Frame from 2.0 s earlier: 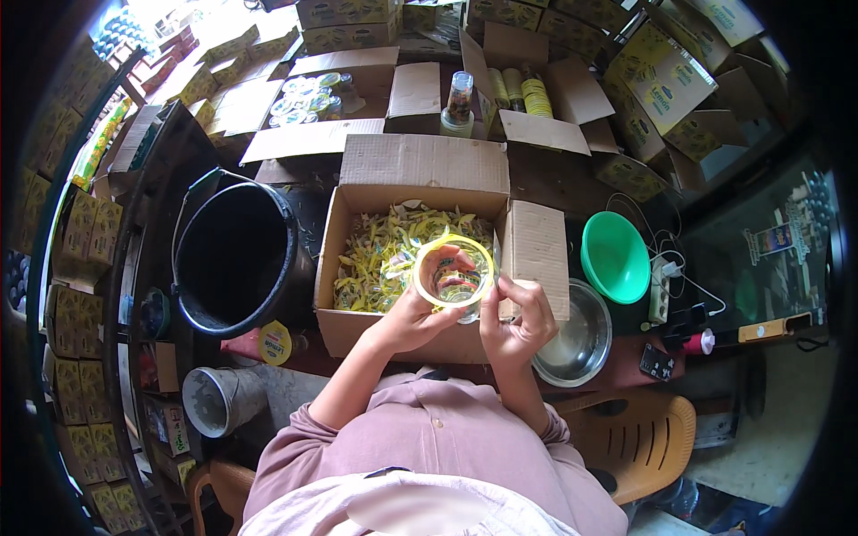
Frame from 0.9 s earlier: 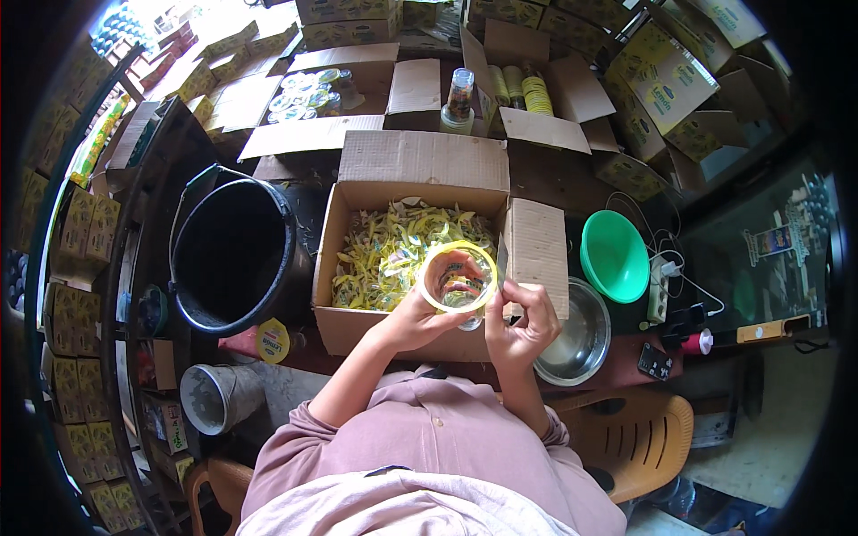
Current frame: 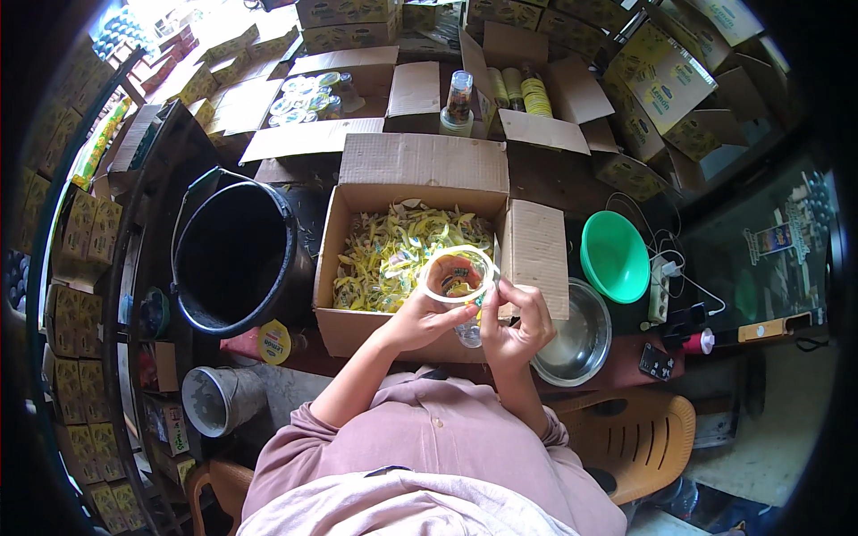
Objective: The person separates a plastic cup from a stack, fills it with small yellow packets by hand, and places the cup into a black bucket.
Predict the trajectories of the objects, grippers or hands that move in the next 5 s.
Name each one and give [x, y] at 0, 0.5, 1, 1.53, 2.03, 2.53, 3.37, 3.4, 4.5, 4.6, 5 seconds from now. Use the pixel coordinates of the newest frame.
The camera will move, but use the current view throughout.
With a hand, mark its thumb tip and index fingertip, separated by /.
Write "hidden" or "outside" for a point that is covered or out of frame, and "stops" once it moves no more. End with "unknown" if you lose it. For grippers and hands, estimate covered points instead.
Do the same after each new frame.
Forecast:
clear printed plastic cup with yellow rim: [461, 285] [461, 277] [458, 273] [453, 275] [461, 286] [453, 280] [461, 290] [461, 289] [455, 275] [456, 276] [440, 274]
left hand: [475, 310]/[468, 262] [472, 300]/[466, 252] [476, 301]/[461, 247] [471, 304]/[459, 247] [470, 321]/[466, 260] [474, 313]/[460, 251] [471, 323]/[460, 259] [472, 325]/[462, 260] [466, 306]/[454, 250] [467, 308]/[453, 250] [458, 307]/[439, 245]

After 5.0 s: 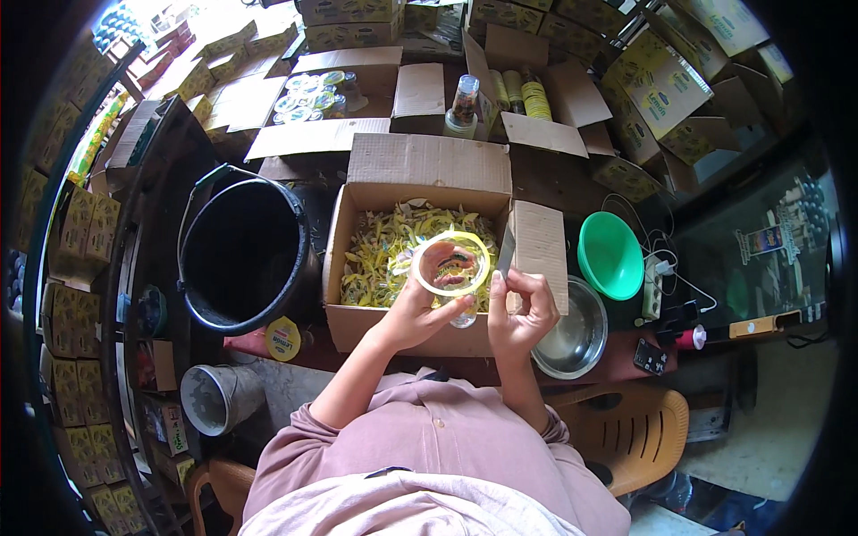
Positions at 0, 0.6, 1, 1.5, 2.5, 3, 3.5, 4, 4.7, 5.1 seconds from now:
clear printed plastic cup with yellow rim: [453, 271] [440, 273] [435, 261] [437, 260] [442, 265] [442, 266] [446, 273] [437, 264] [443, 262] [445, 263]
small metal knife blade: [505, 255] [490, 251] [480, 253] [480, 245] [485, 242] [481, 244] [481, 243] [479, 253] [481, 240] [481, 245]
left hand: [470, 302]/[452, 243] [451, 310]/[440, 246] [456, 295]/[442, 228] [461, 290]/[442, 231] [461, 296]/[447, 237] [458, 301]/[450, 242] [456, 306]/[455, 248] [461, 294]/[434, 237] [458, 293]/[444, 239] [459, 294]/[448, 241]
right hand: [498, 280]/[505, 274] [485, 282]/[490, 278] [479, 278]/[485, 277] [478, 271]/[484, 265] stops

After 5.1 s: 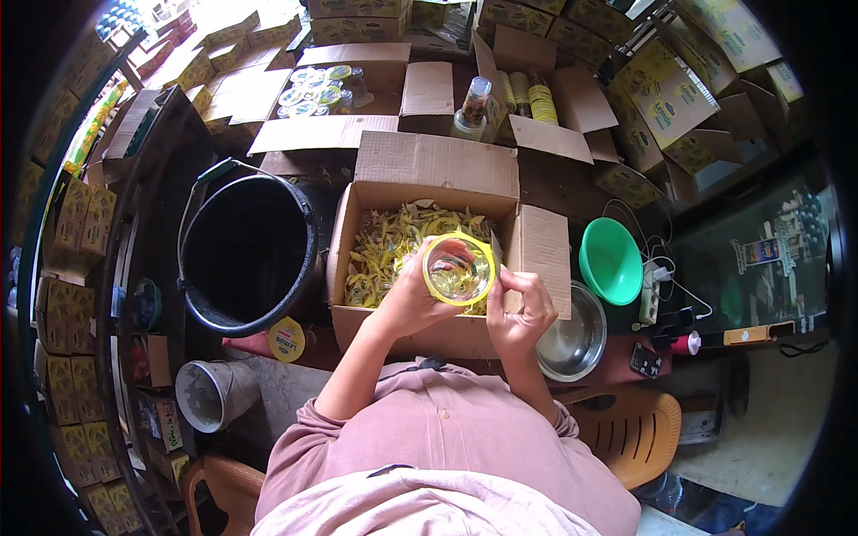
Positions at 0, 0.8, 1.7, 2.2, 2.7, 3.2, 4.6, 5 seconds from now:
clear printed plastic cup with yellow rim: [459, 269] [465, 283] [463, 280] [465, 277] [460, 273] [458, 276] [439, 256] [460, 239]
small metal knife blade: [496, 252] [503, 254] [503, 250] [503, 253] [502, 257] [504, 250] [527, 310] [534, 298]
left hand: [472, 300]/[463, 247] [472, 316]/[475, 261] [471, 314]/[454, 242] [472, 310]/[459, 243] [472, 308]/[469, 246] [471, 315]/[469, 250] [411, 227]/[426, 227] [406, 270]/[425, 264]
right hand: [496, 278]/[502, 275] [500, 279]/[508, 275] [499, 281]/[506, 277] [502, 282]/[507, 278] [497, 285]/[505, 281] [497, 279]/[506, 276] [491, 302]/[524, 275] [457, 251]/[476, 228]

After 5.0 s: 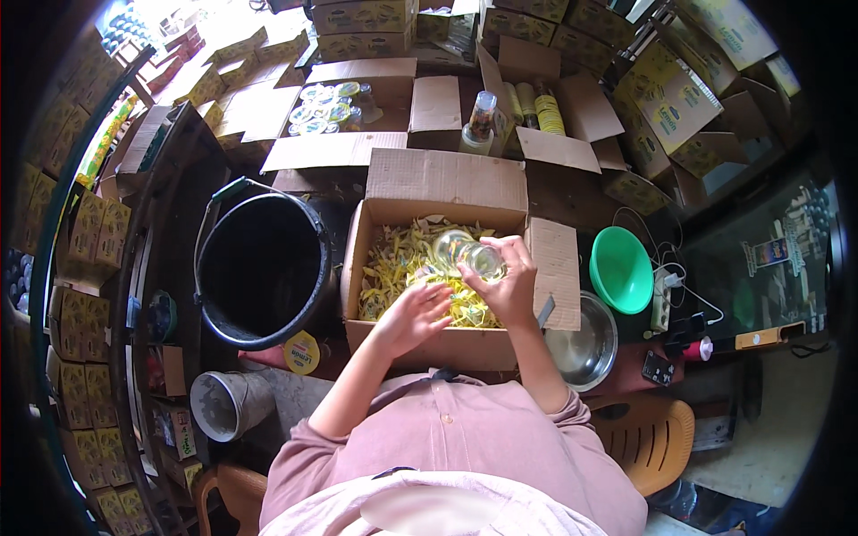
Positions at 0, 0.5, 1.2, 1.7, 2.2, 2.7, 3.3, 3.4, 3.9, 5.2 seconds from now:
clear printed plastic cup with yellow rim: [469, 256] [512, 192] [487, 115] stops
small metal knife blade: [546, 311] [546, 311] hidden hidden [544, 317] [545, 316] [236, 265] [231, 261] [236, 257] [248, 268]
plastic cup with yellow lemon lid: [300, 352] [300, 352] [306, 359] [311, 363] [245, 325] [256, 262] [249, 266] [243, 266] [246, 261] [259, 269]
left hand: [418, 286]/[437, 279] [310, 386]/[270, 369] [329, 386]/[287, 371] [333, 384]/[303, 365] [274, 319]/[249, 290] [294, 265]/[271, 240] [290, 263]/[261, 240] [286, 260]/[255, 239] [288, 259]/[255, 239] [298, 278]/[276, 243]
right hand: [467, 267]/[485, 243] [523, 186]/[537, 169] [468, 133]/[486, 119] [496, 152]/[531, 127] [546, 317]/[560, 326] [549, 317]/[557, 307] [297, 268]/[276, 246] [287, 269]/[269, 249] [279, 271]/[262, 256] [307, 259]/[277, 260]

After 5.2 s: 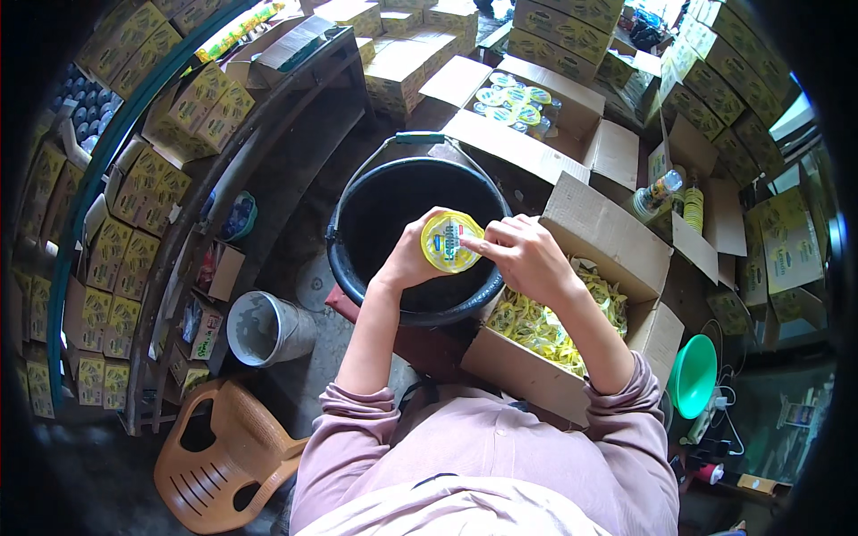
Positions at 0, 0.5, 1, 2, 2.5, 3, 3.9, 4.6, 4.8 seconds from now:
small metal knife blade: [463, 243] [459, 244] [452, 245] [558, 303] [605, 314] [623, 353] [662, 423] [666, 420] [674, 416]
plastic cup with yellow lemon lid: [450, 243] [451, 244] [452, 245] [395, 244] [382, 200] [394, 268] [388, 261] [389, 264] [401, 228]
left hand: [466, 265]/[459, 220] [465, 267]/[461, 222] [466, 265]/[461, 225] [424, 256]/[429, 234] [405, 226]/[413, 174] [393, 286]/[402, 248] [390, 264]/[380, 247] [388, 271]/[378, 256] [407, 237]/[398, 214]
right hand: [498, 256]/[468, 242] [491, 257]/[460, 245] [494, 256]/[470, 244] [576, 325]/[569, 308] [614, 335]/[615, 315] [626, 375]/[633, 358] [655, 443]/[669, 432] [658, 440]/[673, 429] [662, 430]/[675, 420]

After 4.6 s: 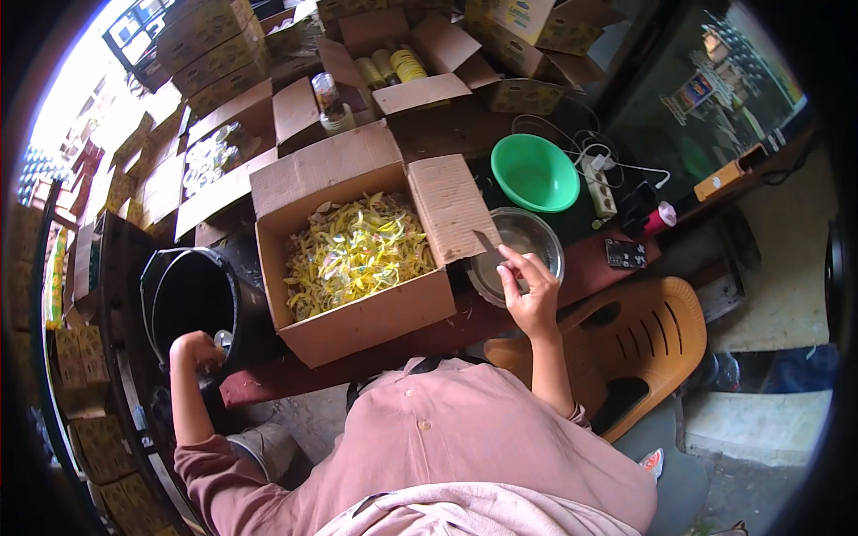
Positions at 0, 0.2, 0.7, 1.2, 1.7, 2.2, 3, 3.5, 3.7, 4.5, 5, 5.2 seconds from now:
small metal knife blade: [488, 247] [500, 233] [456, 198] [448, 209] [439, 211] [348, 186] [337, 210] [339, 214] [340, 216] [353, 198] stops
plastic cup with yellow lemon lid: [217, 348] [200, 321] [204, 328] [204, 329] [197, 292] [328, 223] [333, 227] [335, 229] [343, 234] [349, 223] stops
left hand: [218, 354]/[209, 350] [206, 324]/[194, 314] [208, 327]/[198, 326] [206, 328]/[195, 322] [194, 284]/[186, 276] [343, 239]/[306, 207] [356, 248]/[316, 208] [354, 261]/[339, 214] [361, 265]/[356, 224] [353, 250]/[347, 196] [372, 242]/[343, 200] [374, 249]/[348, 205]
right hand: [506, 268]/[504, 246] [501, 256]/[507, 235] [460, 219]/[464, 199] [453, 229]/[457, 208] [441, 234]/[445, 214] [383, 189]/[370, 172] [377, 206]/[355, 195] [374, 208]/[354, 197] [372, 207]/[341, 191] [382, 207]/[363, 194] [381, 199]/[348, 183] [383, 199]/[351, 183]

